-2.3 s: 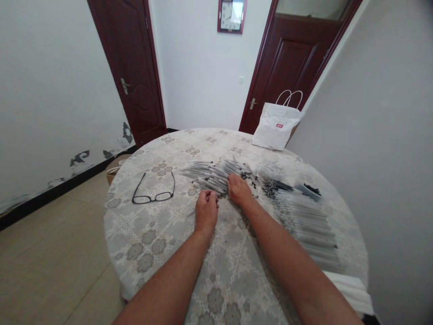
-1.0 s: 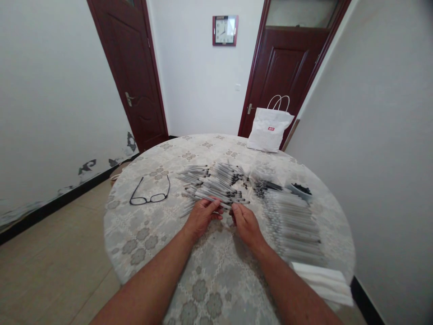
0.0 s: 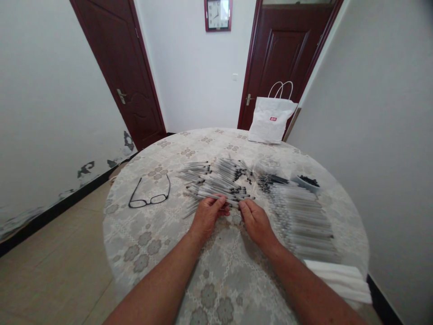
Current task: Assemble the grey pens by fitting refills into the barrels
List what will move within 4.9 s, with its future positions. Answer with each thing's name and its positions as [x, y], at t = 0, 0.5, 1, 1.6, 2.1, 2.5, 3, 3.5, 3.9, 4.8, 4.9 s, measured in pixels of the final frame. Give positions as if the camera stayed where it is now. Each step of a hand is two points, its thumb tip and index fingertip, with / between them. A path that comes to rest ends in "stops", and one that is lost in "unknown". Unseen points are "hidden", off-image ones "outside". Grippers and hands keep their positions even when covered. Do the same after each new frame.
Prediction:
grey translucent pen barrel: [223, 201] [224, 200] [225, 199] [224, 199] [223, 200] [217, 199] [222, 201] [236, 219] [238, 209] [232, 213] [232, 213]
left hand: [225, 197]/[226, 199] [226, 197]/[225, 197] [226, 197]/[224, 197] [225, 196]/[223, 196] [224, 195]/[223, 197] [217, 190]/[215, 195] [224, 195]/[222, 199] [242, 216]/[242, 221] [238, 212]/[242, 220] [238, 211]/[237, 221] [238, 210]/[236, 222]
right hand: [241, 203]/[240, 213] [244, 201]/[241, 213] [243, 201]/[240, 211] [239, 203]/[237, 207] [239, 203]/[239, 203] [238, 205]/[235, 203] [297, 183]/[292, 181] [250, 192]/[246, 188] [245, 198]/[247, 199] [235, 205]/[237, 211] [235, 204]/[236, 210]

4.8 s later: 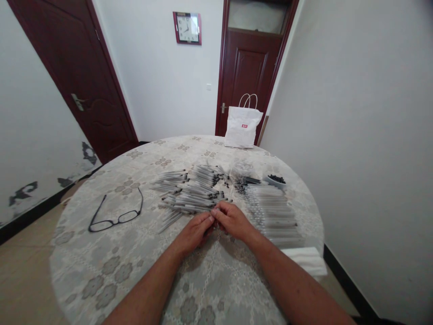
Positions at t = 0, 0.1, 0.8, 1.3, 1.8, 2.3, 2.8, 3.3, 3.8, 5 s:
grey translucent pen barrel: [210, 219] [210, 220] [209, 220] [203, 224] [204, 220] [195, 209] [200, 208] [215, 217] [269, 241] hidden
left hand: [215, 216]/[215, 228] [215, 216]/[214, 228] [211, 220]/[217, 215] [205, 211]/[204, 203] [197, 204]/[190, 199] [192, 201]/[185, 197] [199, 203]/[192, 198] [208, 207]/[205, 206] [201, 203]/[200, 207] [187, 200]/[188, 203]
right hand: [213, 212]/[215, 217] [213, 210]/[214, 216] [226, 208]/[225, 212] [250, 171]/[249, 166] [213, 232]/[211, 230] [257, 187]/[256, 188] [261, 179]/[260, 179] [223, 224]/[222, 224] [261, 239]/[258, 237] [241, 232]/[237, 232]

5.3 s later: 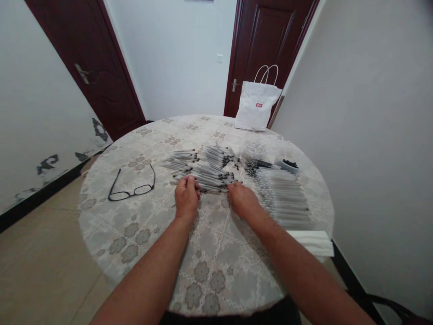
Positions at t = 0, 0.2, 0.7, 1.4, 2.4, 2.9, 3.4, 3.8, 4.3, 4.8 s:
left hand: [194, 177]/[197, 180] [196, 178]/[199, 181] [214, 183]/[214, 183] [214, 182]/[212, 183] [214, 181]/[211, 182] [213, 181]/[210, 182] [212, 181]/[211, 182] [206, 177]/[205, 181] [207, 177]/[206, 182] [208, 179]/[209, 183]
right hand: [232, 194]/[231, 195] [229, 194]/[228, 194] [229, 191]/[225, 190] [229, 185]/[228, 197] [229, 186]/[226, 196] [227, 188]/[226, 190] [228, 188]/[226, 185] [226, 191]/[225, 189] [253, 191]/[248, 192] [259, 167]/[254, 166]

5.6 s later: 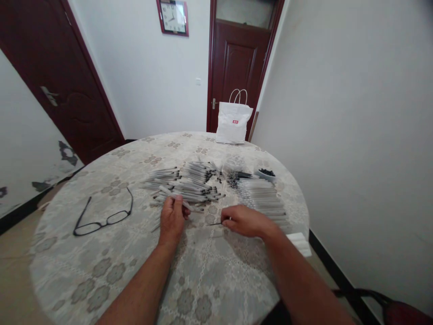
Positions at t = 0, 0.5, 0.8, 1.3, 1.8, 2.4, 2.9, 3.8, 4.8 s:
grey translucent pen barrel: [176, 199] [188, 202] [191, 206] [196, 200] [202, 214] [195, 217] [200, 219] [278, 226] hidden
thin black ink refill: [219, 223] [244, 172] [242, 174] hidden hidden hidden hidden hidden hidden
left hand: [180, 196]/[183, 205] [194, 201]/[193, 194] [195, 205]/[196, 199] [197, 204]/[203, 209] [204, 209]/[206, 222] [199, 207]/[203, 207] [200, 207]/[202, 203] [193, 201]/[192, 203] [173, 198]/[174, 200]
right hand: [221, 223]/[219, 228] [249, 172]/[248, 174] [249, 172]/[248, 173] [205, 195]/[203, 190] [203, 206]/[204, 213] [215, 204]/[215, 208] [240, 164]/[238, 160] [276, 229]/[271, 227] [235, 232]/[229, 231]

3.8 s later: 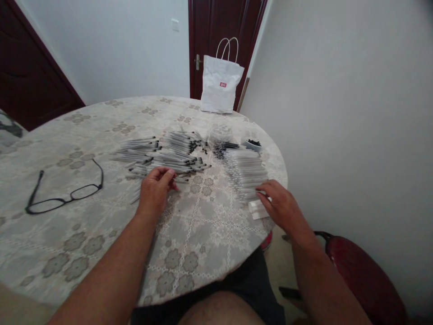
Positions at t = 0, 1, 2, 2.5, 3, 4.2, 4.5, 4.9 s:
left hand: [174, 172]/[173, 174] [150, 169]/[152, 171] [170, 170]/[173, 174] stops
right hand: [258, 195]/[254, 193] [220, 199]/[213, 199] [187, 178]/[187, 188] [188, 175]/[190, 188] [188, 175]/[188, 180] stops

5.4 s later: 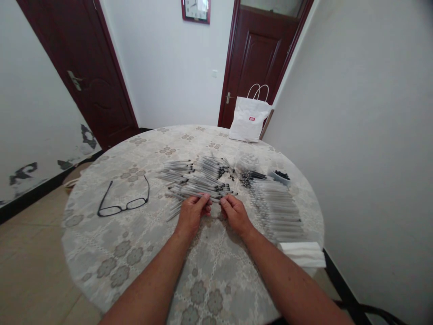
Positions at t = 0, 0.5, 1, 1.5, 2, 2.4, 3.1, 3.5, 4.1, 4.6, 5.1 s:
grey translucent pen barrel: [210, 200] [210, 199] [209, 198] [209, 199] [210, 198] [209, 199] [209, 198] [206, 195] [204, 197] [207, 200] [212, 208]
left hand: [210, 195]/[210, 199] [210, 194]/[209, 199] [209, 195]/[209, 199] [210, 195]/[209, 198] [209, 194]/[208, 197] [209, 194]/[208, 196] [209, 193]/[207, 196] [205, 190]/[203, 193] [202, 189]/[201, 194] [211, 193]/[208, 197] [218, 199]/[217, 204]
right hand: [222, 200]/[222, 208] [220, 202]/[221, 205] [219, 205]/[220, 203] [221, 201]/[221, 207] [222, 200]/[221, 206] [220, 202]/[221, 204] [220, 201]/[220, 203] [221, 204]/[221, 201] [231, 197]/[230, 196] [293, 168]/[289, 164] [228, 214]/[224, 207]

